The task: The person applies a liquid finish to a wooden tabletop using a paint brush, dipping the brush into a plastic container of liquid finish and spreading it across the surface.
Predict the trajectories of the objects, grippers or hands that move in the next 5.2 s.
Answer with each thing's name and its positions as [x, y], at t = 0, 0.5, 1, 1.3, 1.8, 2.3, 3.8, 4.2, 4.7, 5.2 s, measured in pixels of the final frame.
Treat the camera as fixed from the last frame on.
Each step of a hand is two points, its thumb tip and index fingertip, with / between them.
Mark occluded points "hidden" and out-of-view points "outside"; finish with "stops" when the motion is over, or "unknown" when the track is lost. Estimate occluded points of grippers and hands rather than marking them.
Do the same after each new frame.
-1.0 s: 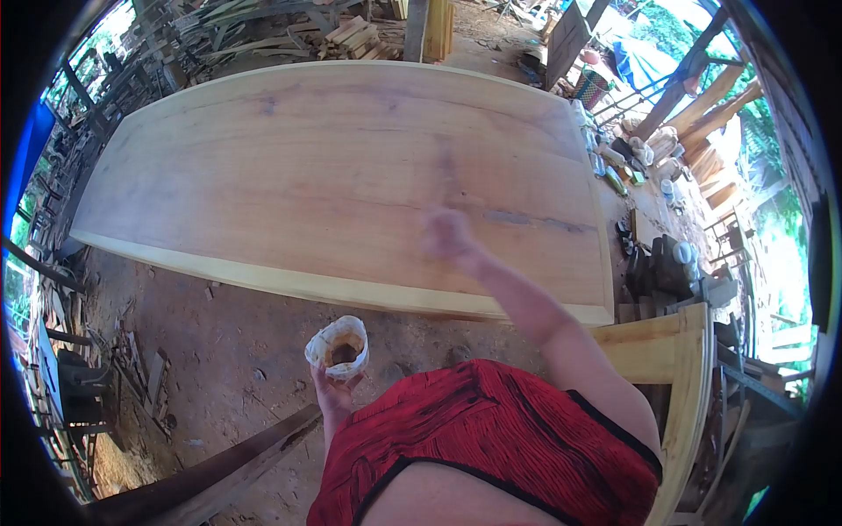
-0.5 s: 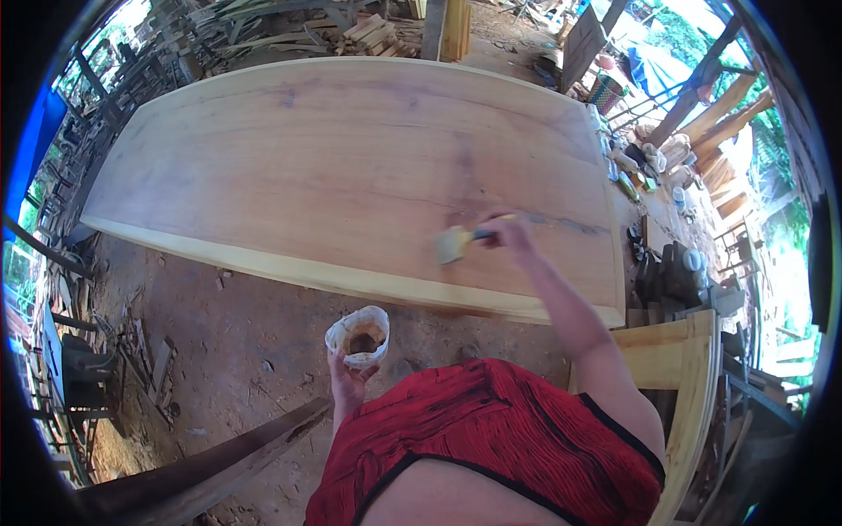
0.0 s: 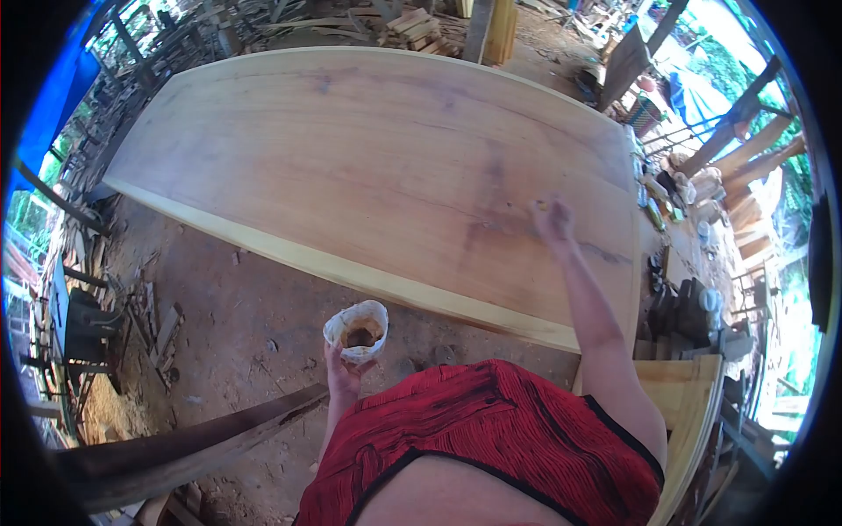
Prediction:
paint brush: [539, 210] [372, 197] [621, 206] [657, 268] [367, 281] [523, 342] [550, 389] [616, 399] [571, 390] [594, 393]
white plastic container of finish: [357, 331] [376, 336] [387, 323] [381, 321] [333, 363] [358, 360] [392, 390] [429, 415] [459, 421] [507, 388]
left hand: [337, 344]/[339, 330] [358, 350]/[360, 340] [369, 331]/[375, 325] [356, 325]/[365, 317] [312, 369]/[321, 357] [333, 365]/[347, 356] [371, 391]/[382, 379] [411, 418]/[418, 403] [444, 430]/[446, 403] [487, 392]/[498, 366]
right hand: [533, 206]/[538, 203] [379, 193]/[376, 189] [636, 209]/[637, 207] [653, 272]/[655, 270] [382, 298]/[381, 296] [544, 359]/[544, 350] [542, 410]/[545, 409] [599, 407]/[602, 407] [554, 414]/[557, 414] [577, 412]/[582, 407]

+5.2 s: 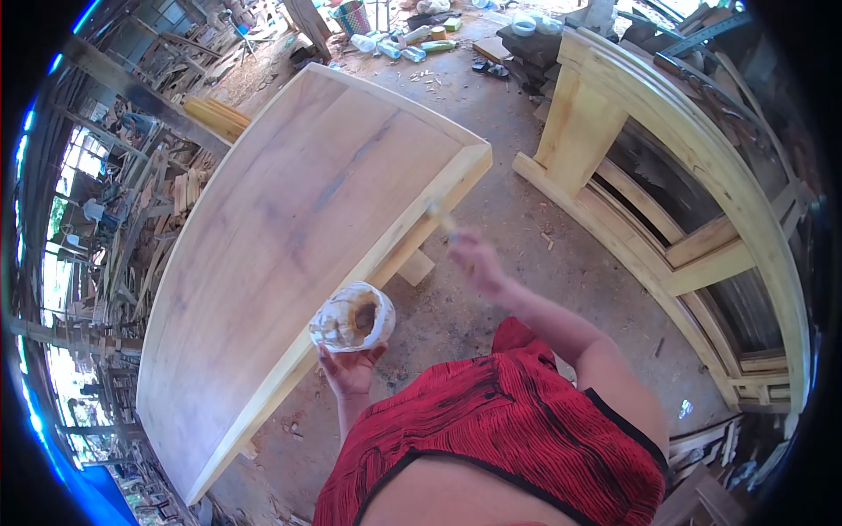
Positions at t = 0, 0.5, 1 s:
paint brush: [445, 221] [521, 136] [467, 92]
white plastic container of finish: [353, 320] [399, 219] [418, 192]
left hand: [319, 346]/[339, 315] [365, 232]/[381, 222] [393, 194]/[398, 197]
right hand: [457, 249]/[457, 239] [538, 144]/[536, 139] [481, 93]/[474, 88]

